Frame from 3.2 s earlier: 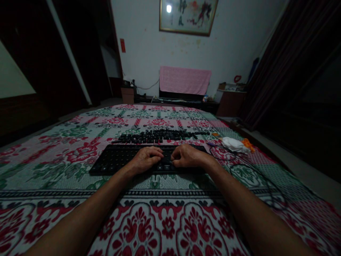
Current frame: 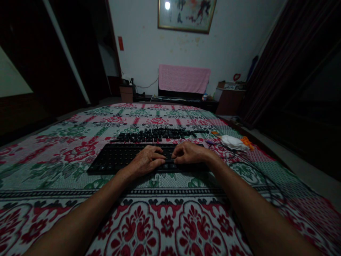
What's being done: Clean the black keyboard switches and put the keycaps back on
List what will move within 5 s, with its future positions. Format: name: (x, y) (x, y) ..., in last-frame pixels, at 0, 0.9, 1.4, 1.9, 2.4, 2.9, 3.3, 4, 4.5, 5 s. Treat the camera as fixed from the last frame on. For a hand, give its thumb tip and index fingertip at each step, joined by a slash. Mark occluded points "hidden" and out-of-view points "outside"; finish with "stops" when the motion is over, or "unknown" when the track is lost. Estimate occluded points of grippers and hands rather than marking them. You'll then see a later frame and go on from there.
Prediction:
left hand: (163, 161)/(167, 159) (163, 162)/(167, 160) (163, 162)/(168, 160) (163, 163)/(167, 162) (155, 150)/(158, 151) (146, 150)/(148, 148) (146, 150)/(150, 148) (150, 150)/(154, 149) (144, 143)/(146, 144) (144, 143)/(146, 144)
right hand: (177, 162)/(173, 160) (175, 160)/(171, 160) (175, 162)/(173, 161) (176, 162)/(174, 162) (175, 158)/(172, 159) (176, 156)/(172, 158) (176, 155)/(174, 157) (180, 154)/(180, 156) (167, 139)/(164, 139) (162, 141)/(159, 139)

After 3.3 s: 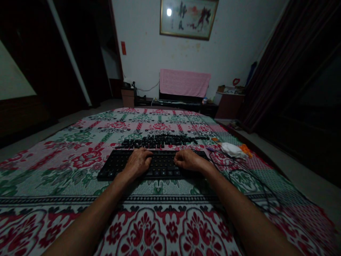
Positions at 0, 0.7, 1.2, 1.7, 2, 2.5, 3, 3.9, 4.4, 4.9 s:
small black keycap: hidden hidden hidden (162, 146) (166, 145) (171, 158) (167, 160) (168, 163) (169, 165) (169, 167)
left hand: (150, 158)/(153, 156) (154, 158)/(157, 156) (148, 151)/(149, 151) (148, 151)/(149, 151) (148, 150)/(149, 151) (154, 153)/(157, 152) (166, 161)/(168, 161) (165, 162)/(167, 165) (166, 164)/(168, 167) (167, 164)/(168, 167)
right hand: (178, 163)/(176, 165) (182, 162)/(182, 164) (169, 147)/(166, 146) (164, 148)/(162, 146) (167, 145)/(166, 142) (173, 163)/(170, 159) (172, 164)/(167, 161) (172, 165)/(168, 163) (173, 168)/(169, 166) (173, 168)/(169, 166)

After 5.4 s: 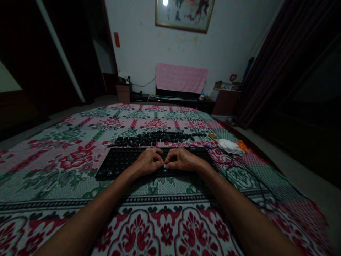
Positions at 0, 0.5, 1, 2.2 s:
right hand: (168, 167)/(166, 164) (168, 164)/(166, 165) (167, 163)/(167, 165) (171, 159)/(168, 159)

